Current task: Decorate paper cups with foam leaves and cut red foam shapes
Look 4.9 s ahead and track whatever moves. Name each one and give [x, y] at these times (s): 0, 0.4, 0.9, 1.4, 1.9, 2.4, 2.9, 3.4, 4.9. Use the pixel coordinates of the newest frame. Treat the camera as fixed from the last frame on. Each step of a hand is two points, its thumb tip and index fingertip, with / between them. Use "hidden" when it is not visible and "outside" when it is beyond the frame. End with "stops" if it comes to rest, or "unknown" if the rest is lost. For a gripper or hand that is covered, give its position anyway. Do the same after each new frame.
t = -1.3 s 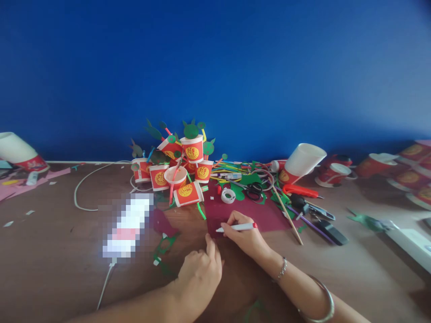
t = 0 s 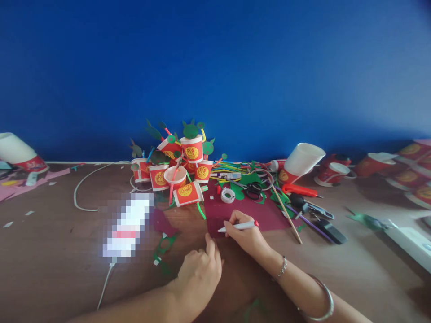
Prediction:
white marker with red end: [238, 226] [239, 227] [240, 226] [239, 226] [239, 226] [241, 225] [240, 226] [239, 226] [250, 214]
right hand: [226, 223]/[231, 229] [228, 224]/[232, 231] [228, 223]/[233, 229] [228, 224]/[233, 231] [227, 223]/[232, 230] [229, 220]/[234, 228] [228, 223]/[233, 229] [227, 223]/[232, 230] [240, 204]/[244, 217]

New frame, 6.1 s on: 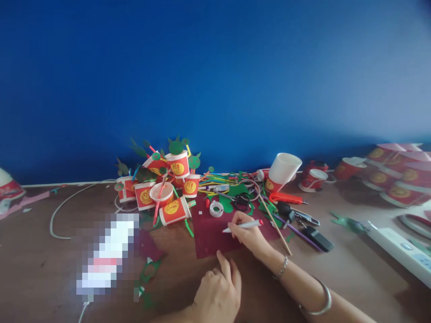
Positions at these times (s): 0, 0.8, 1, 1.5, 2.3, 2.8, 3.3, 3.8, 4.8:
white marker with red end: [243, 226] [241, 227] [241, 227] [243, 224] [238, 231] [237, 232] [246, 219] [237, 232] [240, 228]
right hand: [229, 223]/[236, 229] [226, 226]/[235, 232] [226, 224]/[235, 232] [228, 221]/[238, 227] [224, 229]/[232, 234] [222, 231]/[231, 236] [235, 211]/[240, 222] [224, 230]/[231, 235] [226, 224]/[235, 232]

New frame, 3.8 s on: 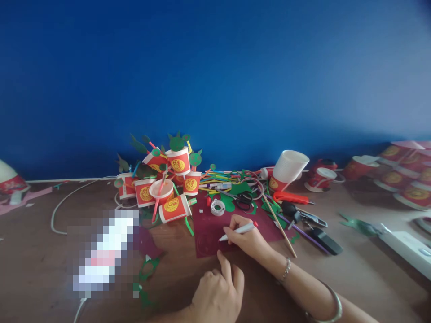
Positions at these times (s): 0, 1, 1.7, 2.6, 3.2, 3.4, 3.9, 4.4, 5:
white marker with red end: [238, 231] [242, 228] [246, 224] [242, 233] stops
right hand: [225, 230]/[232, 235] [227, 223]/[236, 231] [231, 221]/[238, 227] [228, 230]/[236, 237] [225, 230]/[234, 236] [225, 231]/[234, 238] [229, 230]/[237, 235] stops

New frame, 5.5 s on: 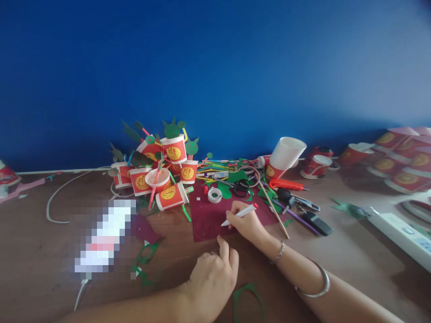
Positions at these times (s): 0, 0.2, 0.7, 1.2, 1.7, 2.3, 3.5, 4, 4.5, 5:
left hand: [223, 262]/[227, 251] [224, 264]/[227, 252] [224, 263]/[226, 252] [224, 262]/[226, 252] [224, 262]/[227, 250] [224, 262]/[227, 251] [232, 261]/[231, 248] [237, 259]/[235, 246] [233, 262]/[231, 250] [232, 260]/[232, 249]

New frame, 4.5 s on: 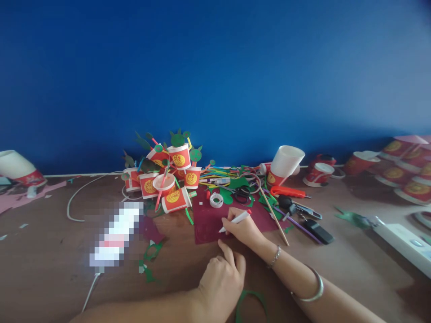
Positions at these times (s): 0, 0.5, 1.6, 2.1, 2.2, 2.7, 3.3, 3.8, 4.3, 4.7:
white marker with red end: [235, 221] [236, 221] [252, 215] [240, 225] [240, 225] [251, 221] stops
right hand: [223, 220]/[230, 225] [224, 220]/[231, 225] [238, 211]/[246, 220] [227, 223]/[233, 228] [226, 224]/[232, 229] [237, 216]/[244, 225] [237, 219]/[244, 227] [235, 219]/[242, 227] [236, 222]/[243, 228] [238, 219]/[245, 226]

